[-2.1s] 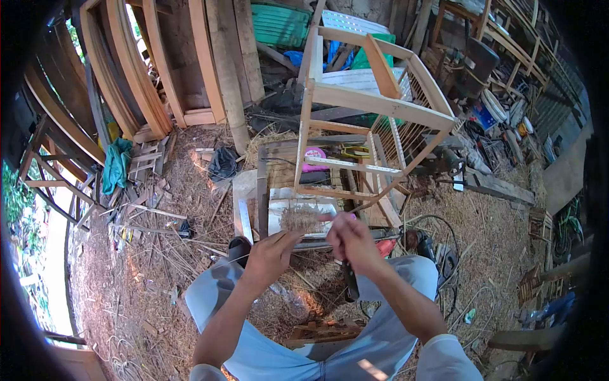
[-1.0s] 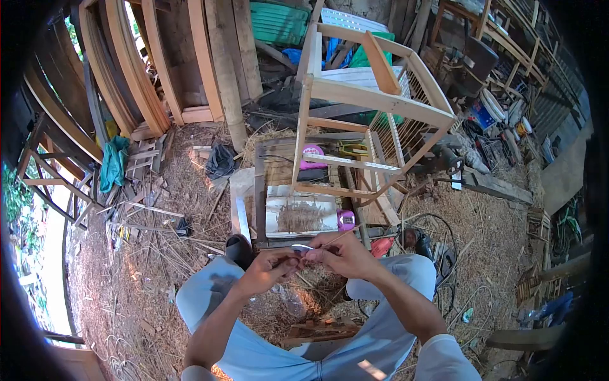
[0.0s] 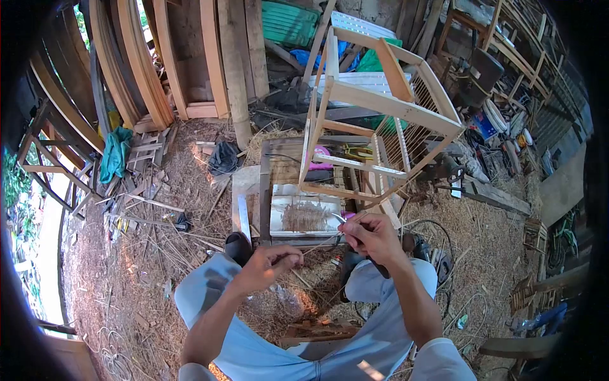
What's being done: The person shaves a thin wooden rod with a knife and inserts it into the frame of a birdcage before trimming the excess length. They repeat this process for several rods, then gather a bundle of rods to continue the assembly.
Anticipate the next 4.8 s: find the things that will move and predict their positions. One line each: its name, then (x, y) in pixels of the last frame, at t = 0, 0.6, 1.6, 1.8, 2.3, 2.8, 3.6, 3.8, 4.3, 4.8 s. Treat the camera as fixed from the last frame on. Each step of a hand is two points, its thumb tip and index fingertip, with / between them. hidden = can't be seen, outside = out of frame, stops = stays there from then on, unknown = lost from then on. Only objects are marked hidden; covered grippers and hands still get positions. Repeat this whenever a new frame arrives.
knife with dark handle: (363, 240) (427, 213) (347, 252) (335, 257) (366, 240) (363, 241) (413, 224) (363, 247) (363, 239) (392, 229)
thin wooden rod: (343, 234) (319, 235) (329, 233) (336, 238) (343, 233) (335, 236) (318, 221) (326, 233) (341, 231) (328, 222)
left hand: (297, 258)/(300, 257) (257, 251)/(258, 252) (286, 227)/(289, 225) (297, 236)/(300, 234) (303, 245)/(303, 246) (283, 252)/(287, 254) (253, 240)/(256, 240) (271, 235)/(271, 234) (291, 241)/(295, 238) (266, 237)/(269, 239)
right hand: (348, 221)/(344, 229) (434, 184)/(427, 188) (331, 242)/(321, 234) (322, 241)/(308, 234) (356, 215)/(340, 219) (352, 224)/(342, 233) (421, 196)/(409, 206) (350, 229)/(339, 232) (352, 219)/(339, 220) (389, 200)/(373, 200)

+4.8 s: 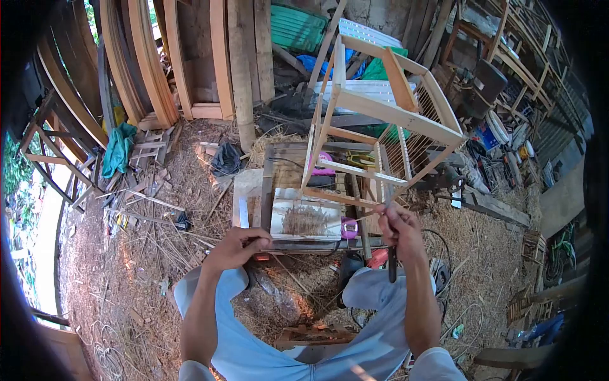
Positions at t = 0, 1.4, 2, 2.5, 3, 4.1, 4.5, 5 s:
knife with dark handle: (391, 235) (344, 252) (422, 225) (362, 243) (366, 247) (345, 255) (351, 251) (365, 247)
thin wooden rod: (328, 227) (350, 238) (312, 225) (343, 237) stops
left hand: (267, 239)/(270, 241) (304, 247)/(307, 242) (251, 230)/(255, 225) (295, 248)/(297, 244) (290, 255)/(293, 253) (290, 236)/(292, 235) (293, 247)/(294, 245) (283, 250)/(283, 252)
right hand: (389, 207)/(374, 206) (334, 234)/(322, 239) (429, 202)/(421, 205) (354, 222)/(342, 227) (356, 225)/(348, 231) (334, 244)/(321, 234) (344, 230)/(330, 232) (357, 228)/(346, 231)

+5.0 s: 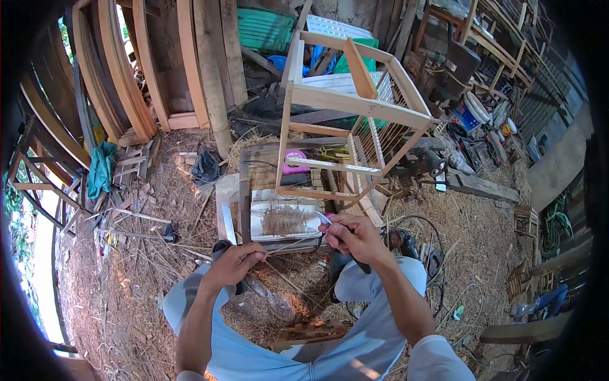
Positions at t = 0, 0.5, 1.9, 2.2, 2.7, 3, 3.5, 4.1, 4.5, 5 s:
knife with dark handle: (343, 241) (361, 228) (389, 214) (365, 225) (333, 227) (352, 216) (348, 228) (405, 205) (395, 204) (387, 205)
thin wooden rod: (319, 236) (311, 229) (304, 220) (310, 221) (307, 218) (297, 213) (299, 234) (336, 114) (341, 46) (357, 81)
left hand: (262, 251)/(263, 254) (252, 245)/(255, 246) (239, 239)/(241, 243) (253, 241)/(254, 241) (287, 227)/(288, 221) (263, 219)/(265, 213) (284, 230)/(281, 226) (360, 169)/(362, 165) (368, 156)/(368, 152) (368, 159)/(369, 154)
right hand: (332, 223)/(322, 227) (357, 201)/(347, 209) (402, 186)/(387, 196) (364, 195)/(350, 194) (319, 204)/(317, 208) (340, 193)/(337, 186) (337, 200)/(328, 205) (402, 177)/(398, 176) (389, 179)/(389, 178) (379, 181)/(380, 178)

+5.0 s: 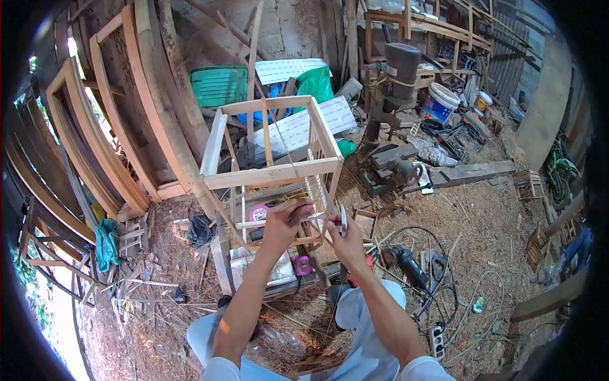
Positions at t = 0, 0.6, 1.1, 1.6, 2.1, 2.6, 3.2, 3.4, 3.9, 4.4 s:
thin wooden rod: (279, 138) (301, 153) (287, 146) (245, 145) (249, 143) (270, 146) (309, 151) (317, 150) (303, 148) (296, 152)
left hand: (308, 207)/(309, 202) (308, 207)/(309, 200) (305, 207)/(308, 202) (301, 206)/(304, 202) (304, 206)/(305, 202) (309, 211)/(310, 207) (307, 210)/(305, 206) (309, 214)/(308, 209) (306, 228)/(303, 220) (302, 228)/(306, 224)

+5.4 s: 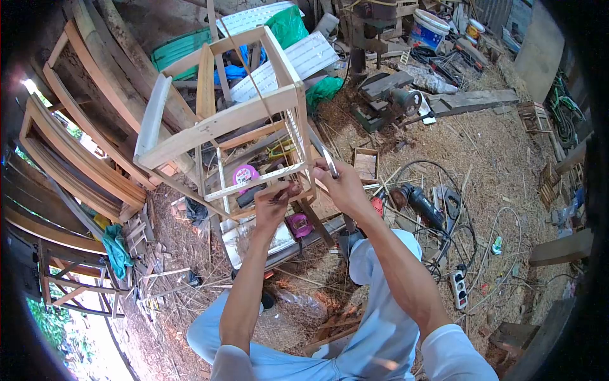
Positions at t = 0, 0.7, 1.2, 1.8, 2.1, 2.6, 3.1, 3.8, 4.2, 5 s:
thin wooden rod: (264, 103) (266, 104) (269, 104) (266, 104) (266, 105) (267, 106) (268, 105) (266, 107) (272, 132) (272, 135)

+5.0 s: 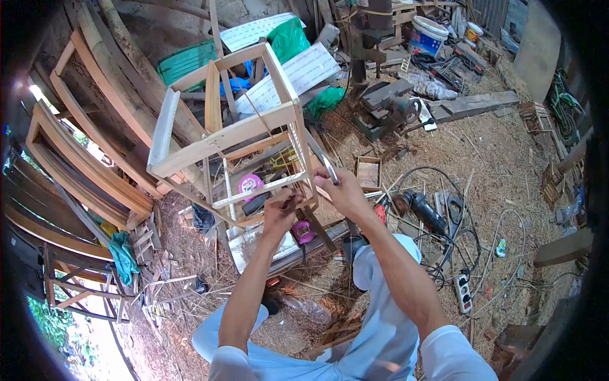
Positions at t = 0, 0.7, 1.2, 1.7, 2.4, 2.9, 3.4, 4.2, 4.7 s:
knife with dark handle: (342, 195) (343, 195) (332, 197) (320, 200) (266, 142) (178, 287) (207, 268) (202, 262) (201, 265)
thin wooden rod: (275, 146) (278, 151) (267, 143) (279, 153) (123, 154) (164, 250) (188, 253) stops
wooden birdcage frame: (237, 136) (239, 138) (240, 138) (242, 138) (170, 149) (182, 229) stops
left hand: (296, 199)/(299, 194) (304, 196)/(302, 190) (251, 149)/(229, 133) (272, 112)/(267, 99) (90, 144)/(95, 133) (143, 261)/(144, 252) (168, 266)/(168, 265) (174, 267)/(172, 266) (177, 267)/(173, 264)
right hand: (317, 178)/(316, 174) (317, 179)/(315, 175) (307, 176)/(310, 168) (300, 175)/(316, 158) (252, 123)/(234, 107) (166, 288)/(164, 281) (181, 258)/(184, 252) (180, 264)/(183, 259) (182, 263)/(184, 255)

